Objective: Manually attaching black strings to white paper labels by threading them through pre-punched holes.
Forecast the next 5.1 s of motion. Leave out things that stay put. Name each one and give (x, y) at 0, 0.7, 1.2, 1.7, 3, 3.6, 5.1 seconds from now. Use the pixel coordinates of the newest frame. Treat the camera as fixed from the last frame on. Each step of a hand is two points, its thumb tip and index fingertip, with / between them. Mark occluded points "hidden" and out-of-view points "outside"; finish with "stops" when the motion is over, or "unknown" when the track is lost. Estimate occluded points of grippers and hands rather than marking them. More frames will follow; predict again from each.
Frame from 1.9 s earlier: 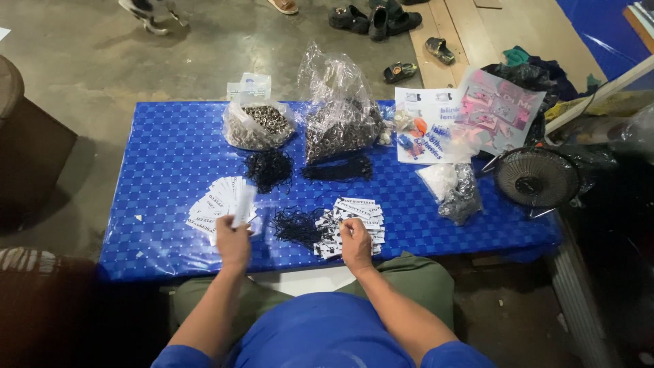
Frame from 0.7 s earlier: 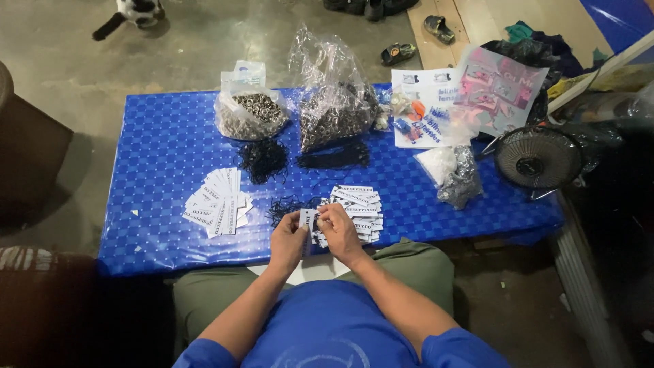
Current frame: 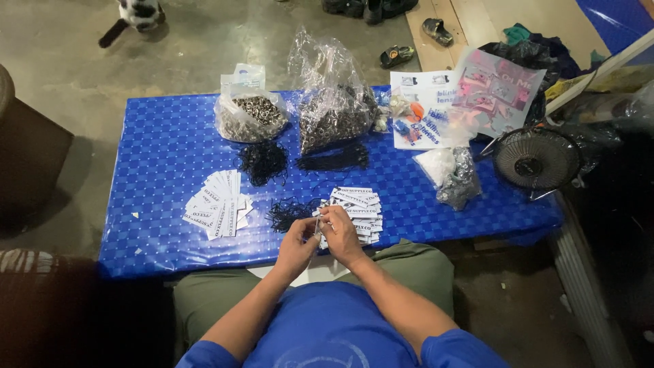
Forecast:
white printed paper label: (316, 228) (317, 239) (322, 242) (317, 235) (355, 203) stops
left hand: (318, 237)/(317, 221) (314, 224)/(316, 225) (312, 221)/(313, 224) (309, 217)/(310, 221) (272, 219)/(272, 225) (263, 226)/(264, 225) (275, 232)/(258, 210)
right hand: (319, 221)/(325, 225) (317, 224)/(321, 230) (319, 222)/(318, 228) (307, 234)/(309, 224) (358, 212)/(361, 203) (374, 200)/(375, 192) (366, 172)/(370, 173)

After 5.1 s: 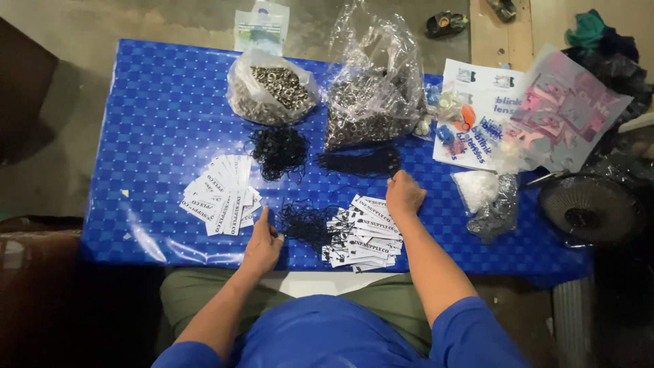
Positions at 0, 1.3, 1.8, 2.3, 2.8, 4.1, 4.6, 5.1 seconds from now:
left hand: (280, 238)/(265, 208) (313, 222)/(310, 217) (316, 257)/(319, 249) (336, 244)/(342, 233) (341, 264)/(342, 243) (250, 237)/(234, 222) (244, 224)/(225, 221) (239, 227)/(225, 225)
right hand: (392, 180)/(395, 182) (391, 226)/(393, 223) (389, 250)/(390, 247) (396, 243)/(399, 233) (344, 278)/(345, 275) (401, 243)/(402, 243) (395, 246)/(398, 246) (394, 246)/(396, 247)

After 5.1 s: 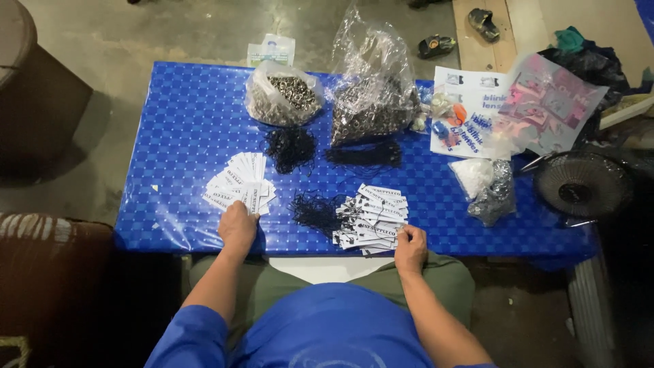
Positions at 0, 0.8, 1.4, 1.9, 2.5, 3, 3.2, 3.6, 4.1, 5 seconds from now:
white printed paper label: (380, 197) (380, 197) (380, 197) (380, 197) (380, 197) (380, 197) (380, 197) (380, 197) (366, 196) hidden
white printed paper label: (251, 198) (254, 199) (258, 197) (258, 194) (258, 197) (236, 189) (237, 189) (298, 217) (353, 245) (345, 240)
left hand: (257, 217)/(243, 215) (258, 215)/(245, 212) (260, 210)/(249, 194) (261, 210)/(248, 207) (259, 210)/(247, 206) (241, 204)/(237, 206) (245, 201)/(236, 198) (302, 234)/(303, 239) (361, 253)/(363, 254) (354, 239)/(358, 243)
right hand: (401, 232)/(403, 234) (400, 232)/(402, 234) (399, 233)/(401, 235) (391, 226)/(392, 228) (373, 226)/(375, 231) (373, 228)/(376, 232) (376, 228)/(378, 232) (387, 201)/(388, 207) (376, 203)/(378, 206) (377, 205)/(379, 207)

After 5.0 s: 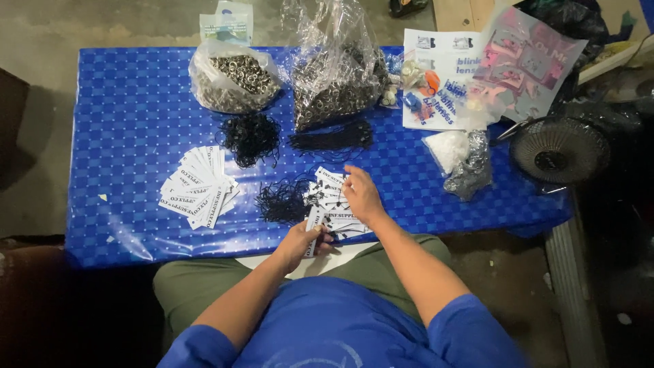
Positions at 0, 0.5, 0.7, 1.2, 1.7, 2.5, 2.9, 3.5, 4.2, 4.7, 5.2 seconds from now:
white printed paper label: (313, 229) (313, 235) (314, 232) (286, 221) (307, 215) (318, 230) (314, 230) (310, 242) (310, 251) (312, 254) (313, 242)
left hand: (322, 227)/(327, 230) (324, 235)/(326, 233) (323, 233)/(326, 233) (291, 218)/(297, 212) (307, 223)/(315, 209) (316, 229)/(321, 222) (313, 229)/(318, 229) (311, 231)/(312, 228) (311, 231)/(314, 230) (312, 229)/(311, 232) (294, 220)/(300, 225)
right hand: (346, 186)/(348, 189) (331, 207)/(337, 208) (332, 205)/(336, 206) (343, 191)/(343, 197) (334, 219)/(336, 227) (323, 229)/(326, 235) (318, 232)/(323, 237) (316, 236)/(321, 241) (317, 237)/(320, 241) (317, 239)/(320, 242) (314, 238)/(315, 222)

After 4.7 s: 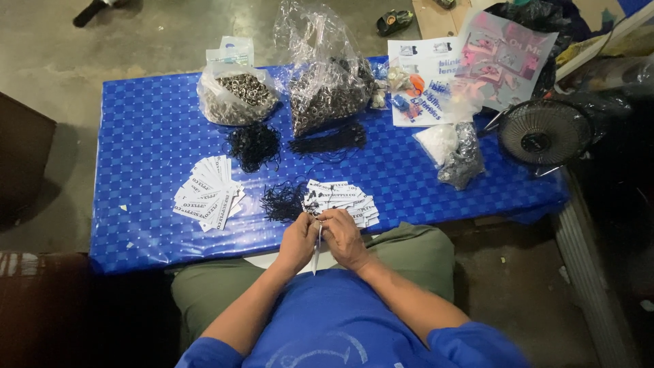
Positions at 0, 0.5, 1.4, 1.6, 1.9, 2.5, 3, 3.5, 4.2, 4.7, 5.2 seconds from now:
white printed paper label: (318, 245) (318, 235) (349, 212) (342, 202) (337, 192) (326, 192) (332, 194) (332, 192) (332, 194) (338, 189) (338, 189)
left hand: (316, 224)/(316, 227) (300, 216)/(305, 221) (259, 216)/(266, 222) (258, 210)/(259, 215) (257, 212)/(257, 216) (290, 195)/(291, 183) (306, 200)/(294, 183) (313, 195)/(302, 179) (299, 200)/(278, 186) (244, 226)/(216, 213) (289, 236)/(266, 211)
right hand: (320, 228)/(323, 232) (318, 229)/(318, 216) (346, 219)/(353, 205) (345, 210)/(350, 196) (341, 201)/(345, 188) (334, 191)/(330, 186) (330, 200)/(331, 191) (330, 200)/(332, 190) (333, 194)/(334, 188) (379, 184)/(383, 177) (374, 183)/(372, 172)

